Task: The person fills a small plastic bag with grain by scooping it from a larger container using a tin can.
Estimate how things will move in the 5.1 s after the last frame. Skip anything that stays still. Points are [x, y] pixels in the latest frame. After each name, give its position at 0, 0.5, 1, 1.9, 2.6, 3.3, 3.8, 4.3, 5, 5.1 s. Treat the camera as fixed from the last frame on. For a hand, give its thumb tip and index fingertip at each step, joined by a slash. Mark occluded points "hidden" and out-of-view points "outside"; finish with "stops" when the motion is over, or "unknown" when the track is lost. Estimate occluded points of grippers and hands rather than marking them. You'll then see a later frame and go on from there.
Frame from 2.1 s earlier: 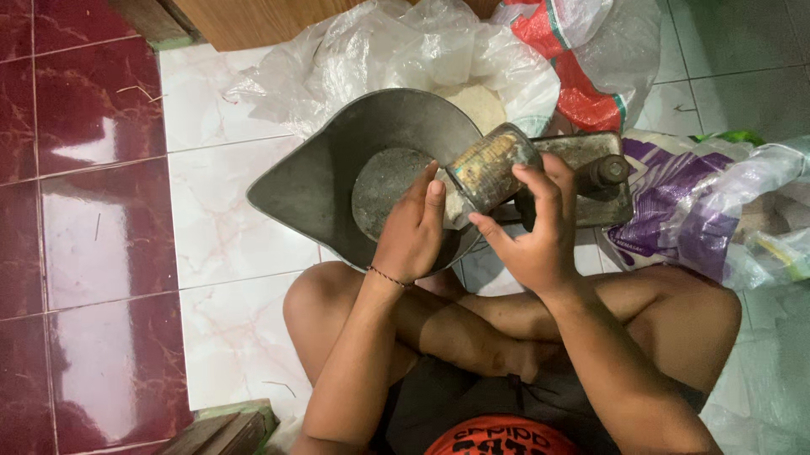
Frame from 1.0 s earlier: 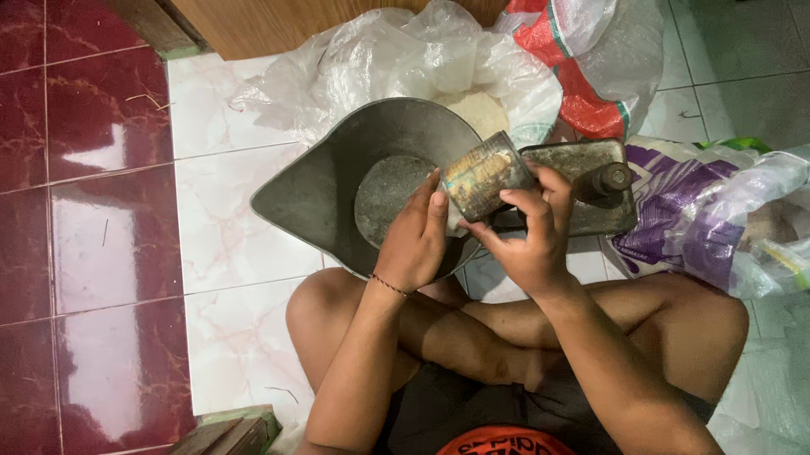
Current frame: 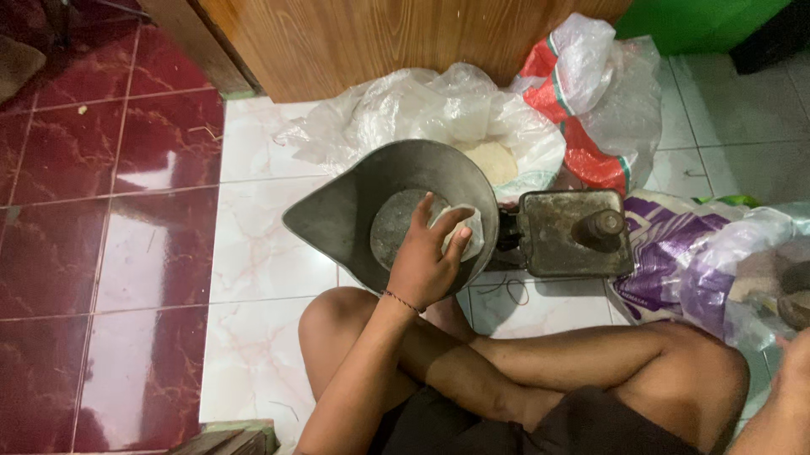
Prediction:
rusty tin can: [796, 311] [759, 263] [721, 263] [719, 263] [724, 261] [744, 275] [746, 255] [520, 217] [473, 218] [474, 217]
small clear plastic bag of grain: [461, 233] [461, 236] [460, 235] [460, 239] [465, 239] [460, 249] [453, 243] [450, 244] [446, 248] [446, 249]
left hand: [465, 231]/[472, 216] [472, 232]/[447, 250] [476, 216]/[444, 233] [467, 242]/[440, 222] [468, 248]/[445, 206] [445, 253]/[440, 236] [439, 244]/[431, 232] stops
right hand: outside/[796, 325] [744, 258]/[764, 251] [709, 268]/[715, 262] [719, 268]/[715, 266] [716, 262]/[711, 269] [761, 256]/[755, 251] [773, 262]/[786, 253] [512, 248]/[559, 206] [458, 255]/[489, 222] [458, 254]/[487, 223]

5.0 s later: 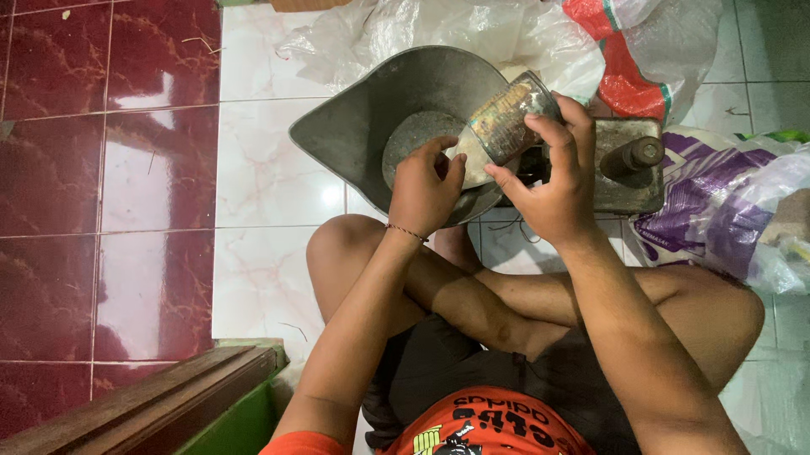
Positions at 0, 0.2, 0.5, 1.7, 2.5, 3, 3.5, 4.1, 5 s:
rusty tin can: [511, 118] [512, 117] [512, 119] hidden [758, 205] [789, 209] outside [538, 115] [524, 112]
small clear plastic bag of grain: [472, 162] [472, 162] [470, 164] [486, 155] [492, 154] [489, 154] [491, 154] [479, 150] [478, 155]
left hand: [462, 160]/[457, 144] [460, 159]/[457, 143] [456, 159]/[457, 143] [475, 141]/[457, 133] [478, 137]/[472, 136] [477, 139]/[470, 140] [475, 138]/[474, 151] [462, 130]/[462, 135] [461, 130]/[465, 134]

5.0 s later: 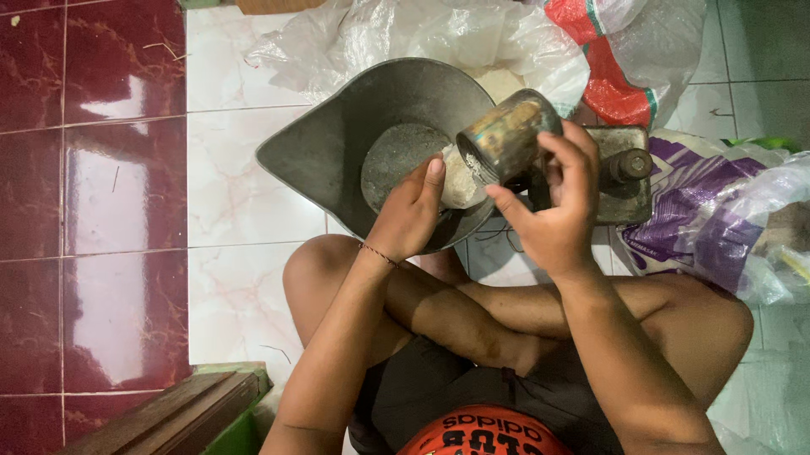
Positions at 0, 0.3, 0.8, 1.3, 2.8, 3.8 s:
rusty tin can: [509, 136] [536, 130] [522, 143] outside hidden hidden
small clear plastic bag of grain: [461, 179] [466, 175] [466, 177] [474, 177] [404, 158] [409, 150]
left hand: [441, 156]/[446, 154] [446, 152]/[449, 152] [445, 152]/[451, 156] [454, 162]/[455, 163] [368, 135]/[381, 132] [396, 135]/[392, 119]
right hand: [489, 187]/[544, 140] [511, 176]/[573, 132] [498, 193]/[555, 152] outside [450, 136]/[433, 123] [425, 141]/[428, 103]

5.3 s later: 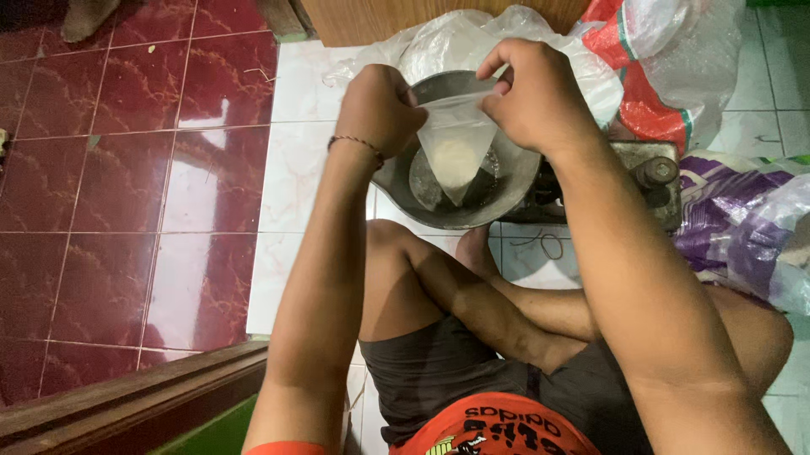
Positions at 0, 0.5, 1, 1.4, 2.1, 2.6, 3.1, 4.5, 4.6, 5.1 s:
small clear plastic bag of grain: [454, 147] [455, 143] [501, 106] [519, 121] [646, 229] [589, 177] [592, 212] [633, 214] [625, 213] [667, 238]
left hand: [408, 114]/[411, 116] [401, 96]/[399, 100] [489, 156]/[487, 82] [531, 148]/[498, 172] [602, 255]/[590, 261] [584, 200]/[590, 203] [581, 215]/[587, 222] [555, 220]/[550, 230] [547, 222]/[541, 222] [665, 241]/[638, 203]
right hand: [490, 98]/[478, 81] [488, 95]/[481, 94] [502, 20]/[495, 4] outside/[569, 5] [579, 261]/[573, 207] [550, 269]/[576, 201] [551, 285]/[578, 231] [715, 260]/[712, 243] [720, 255]/[722, 225] [741, 269]/[742, 250]

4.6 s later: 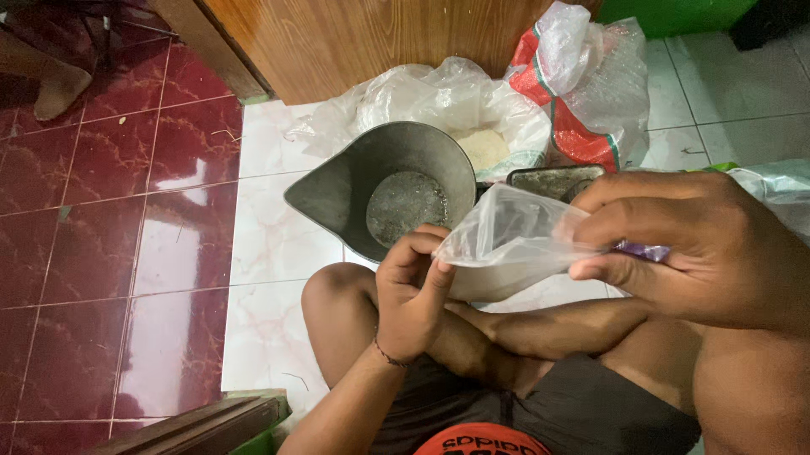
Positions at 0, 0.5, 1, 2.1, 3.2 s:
small clear plastic bag of grain: [506, 246] [538, 265] [560, 216] [631, 198] [542, 162]
left hand: [448, 260]/[449, 259] [498, 273]/[509, 238] [519, 219]/[494, 207] [603, 151]/[565, 161] [501, 210]/[491, 263]
right hand: [575, 277]/[575, 251] [592, 286]/[595, 270] [624, 210]/[635, 209] [708, 210]/[667, 106] [532, 207]/[526, 226]

